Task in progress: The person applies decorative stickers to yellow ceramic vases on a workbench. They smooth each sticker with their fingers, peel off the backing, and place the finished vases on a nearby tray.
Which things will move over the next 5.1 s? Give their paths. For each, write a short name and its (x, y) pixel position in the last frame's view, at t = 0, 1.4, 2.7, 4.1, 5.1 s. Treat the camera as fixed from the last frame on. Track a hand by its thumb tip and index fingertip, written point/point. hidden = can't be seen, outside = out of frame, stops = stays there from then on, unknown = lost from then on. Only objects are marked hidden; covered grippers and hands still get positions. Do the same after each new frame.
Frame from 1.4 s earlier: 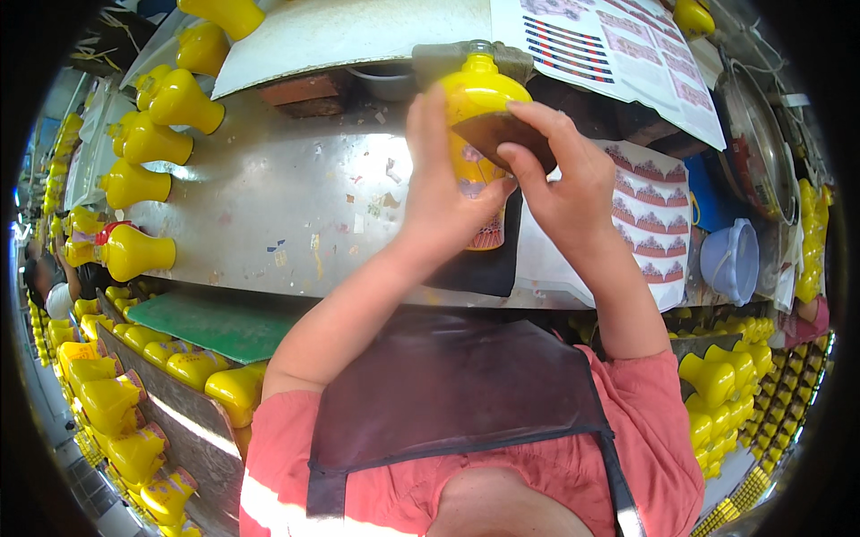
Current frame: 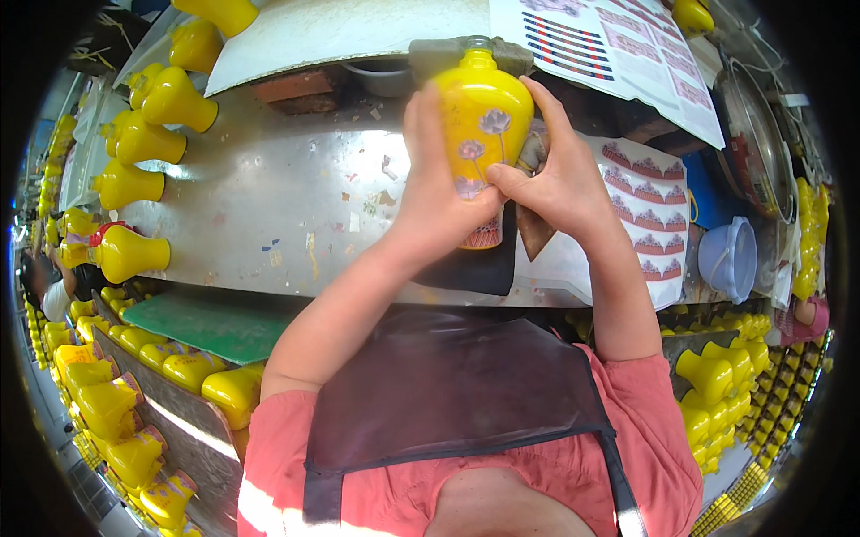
yellow ceramic vase with decals: (480, 145) (471, 142) (475, 150) (468, 141) (463, 149)
brown scraper: (533, 226) (544, 114) (499, 57) (518, 183) (602, 171)
left hand: (496, 186)/(427, 85) (400, 91)/(481, 93) (481, 169)/(416, 84) (393, 83)/(464, 89) (480, 157)/(412, 91)
right hand: (498, 170)/(524, 84) (535, 136)/(549, 121) (508, 46)/(506, 28) (518, 194)/(512, 178) (615, 105)/(608, 107)

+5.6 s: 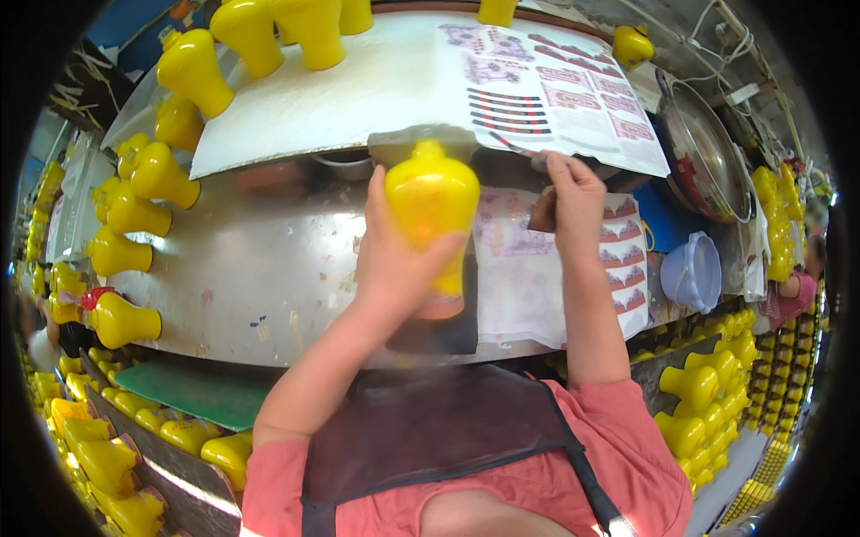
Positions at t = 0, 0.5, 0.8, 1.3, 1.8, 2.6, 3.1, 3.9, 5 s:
yellow ceramic vase with decals: (433, 224) (429, 238) (428, 231) (428, 231) (441, 244) (446, 257) (447, 271) stops
brown scraper: (543, 212) (540, 238) (524, 227) (486, 218) (508, 268) (526, 274) (538, 286) stops
narrow dark decal strip: (515, 146) (444, 185) (450, 165) (434, 155) (445, 192) (450, 213) (450, 240) stops
left hand: (445, 236)/(373, 170) (421, 176)/(433, 181) (428, 157)/(431, 164) (410, 153)/(403, 163) (416, 188)/(411, 184) (420, 203)/(414, 201) (422, 223)/(416, 220) (418, 223)/(420, 214) (427, 229)/(442, 197)
right hand: (548, 153)/(534, 158) (476, 150)/(469, 174) (468, 140)/(456, 154) (459, 154)/(462, 161) (476, 194)/(481, 192) (484, 180)/(472, 163) (476, 232)/(465, 207) (480, 239)/(465, 209) (475, 224)/(476, 207)

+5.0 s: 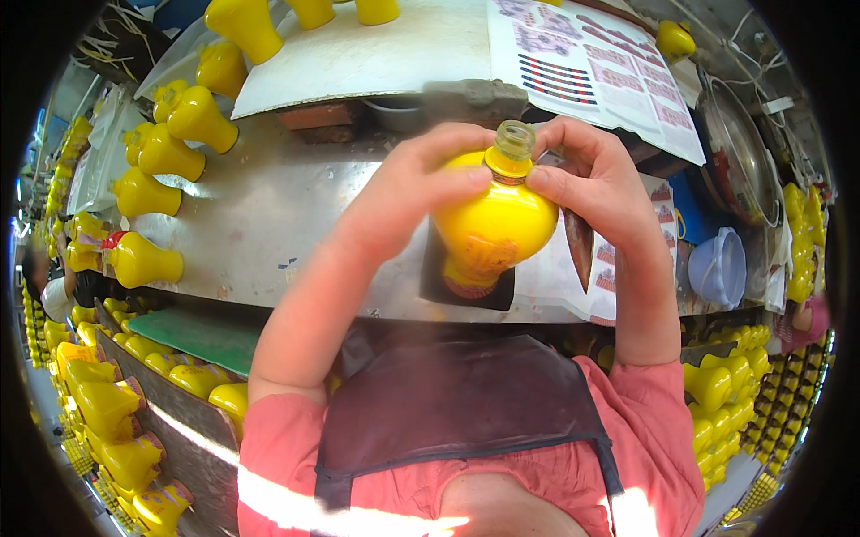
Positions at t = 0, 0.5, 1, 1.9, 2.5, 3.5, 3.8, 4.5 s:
yellow ceramic vase with decals: (493, 217) (486, 222) (482, 234) (492, 236) (472, 213) (477, 206) (474, 202) (472, 201)
brown scraper: (579, 243) (571, 261) (569, 282) (580, 257) (561, 232) (553, 230) (551, 223) (549, 223)
narrow dark decal strip: (507, 179) (510, 178) (516, 202) (525, 216) (484, 182) (494, 157) (486, 157) (483, 158)
left hand: (482, 166)/(495, 142) (512, 153)/(497, 131) (504, 185)/(493, 157) (504, 211)/(498, 179) (459, 182)/(473, 132) (486, 167)/(473, 122) (472, 156)/(477, 113) (467, 158)/(475, 112)
right hand: (527, 169)/(527, 157) (533, 176)/(531, 177) (539, 196)/(541, 200) (538, 175)/(527, 171) (510, 170)/(500, 154) (511, 144)/(498, 142) (512, 142)/(511, 131) (507, 139)/(510, 132)

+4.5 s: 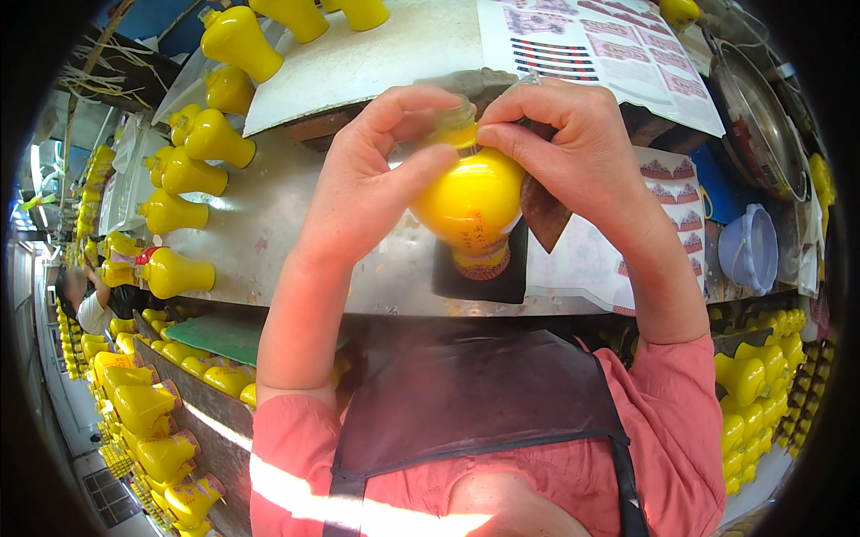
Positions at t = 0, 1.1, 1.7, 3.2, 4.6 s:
yellow ceramic vase with decals: (468, 196) (479, 197) (471, 193) (469, 214) (469, 215)
brown scraper: (544, 212) (552, 210) (549, 204) (538, 280) (534, 289)
narrow dark decal strip: (468, 152) (479, 144) (468, 148) (466, 176) (466, 179)
left hand: (449, 154)/(454, 107) (465, 149)/(452, 112) (450, 157)/(450, 105) (467, 146)/(454, 137) (470, 154)/(459, 134)
right hand: (490, 129)/(493, 122) (494, 131)/(488, 128) (487, 131)/(481, 131) (510, 187)/(499, 171) (503, 211)/(497, 189)

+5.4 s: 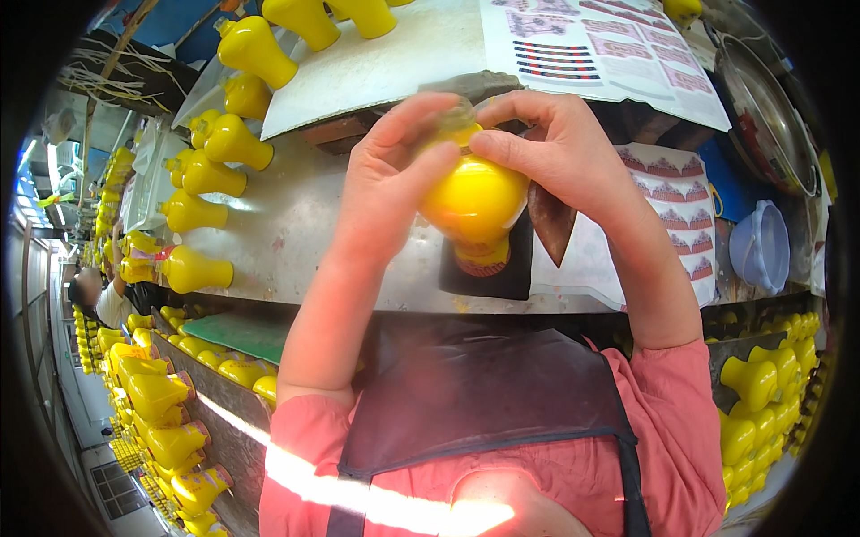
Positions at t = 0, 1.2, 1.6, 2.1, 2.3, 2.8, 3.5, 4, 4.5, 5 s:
yellow ceramic vase with decals: (473, 195) (466, 203) (467, 206) (464, 217) (452, 215) (449, 218) (468, 217) (366, 351) (180, 423) (186, 432)
brown scraper: (551, 222) (546, 267) (544, 275) (544, 262) (530, 272) (531, 290) (528, 292) (524, 294) (537, 196) (612, 238)
narrow dark decal strip: (465, 150) (464, 163) (460, 169) (467, 187) (449, 176) (449, 178) hidden hidden hidden hidden
left hand: (449, 148)/(448, 97) (455, 130)/(449, 118) (458, 139)/(451, 127) (450, 168)/(445, 145) (435, 156)/(430, 137) (436, 165)/(430, 147) (456, 176)/(433, 167) (333, 312)/(312, 309) (151, 420)/(152, 431) (139, 442)/(134, 445)
right hand: (479, 136)/(481, 125) (511, 179)/(491, 148) (506, 189)/(485, 172) (495, 170)/(481, 151) (486, 183)/(473, 165) (490, 199)/(474, 172) (492, 252)/(479, 242) (460, 175)/(415, 134) (496, 130)/(497, 149) (609, 192)/(614, 188)

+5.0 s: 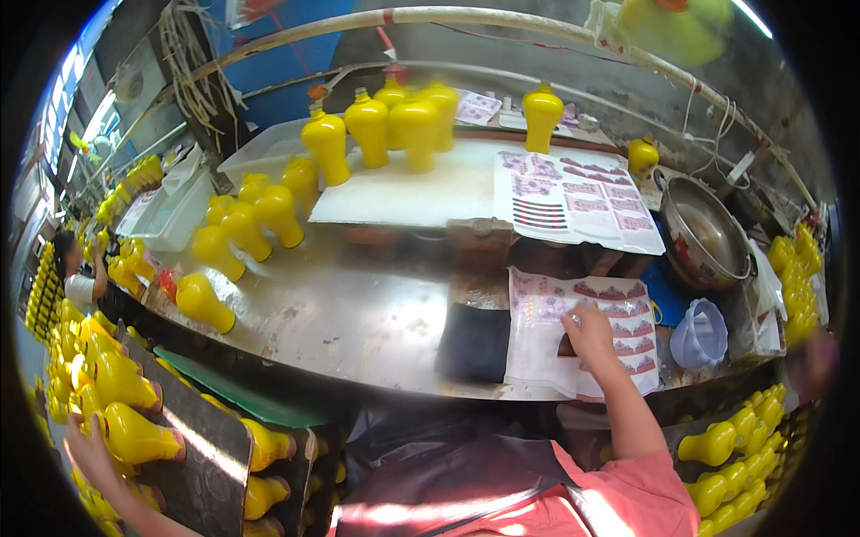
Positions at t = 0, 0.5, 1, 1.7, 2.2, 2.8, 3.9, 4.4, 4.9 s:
left hand: (83, 413)/(74, 412) (341, 183)/(339, 171) (391, 180)/(391, 181) (378, 298)/(380, 299) (538, 242)/(538, 240) (556, 213)/(555, 214) (702, 216)/(697, 231) (686, 226)/(688, 235) (696, 213)/(699, 227)
right hand: (567, 312)/(571, 310) (434, 142)/(431, 133) (404, 157)/(393, 164) (484, 287)/(488, 274) (581, 215)/(562, 214) (710, 230)/(700, 233) (698, 208)/(690, 214) (685, 235)/(681, 230) (693, 215)/(685, 218)

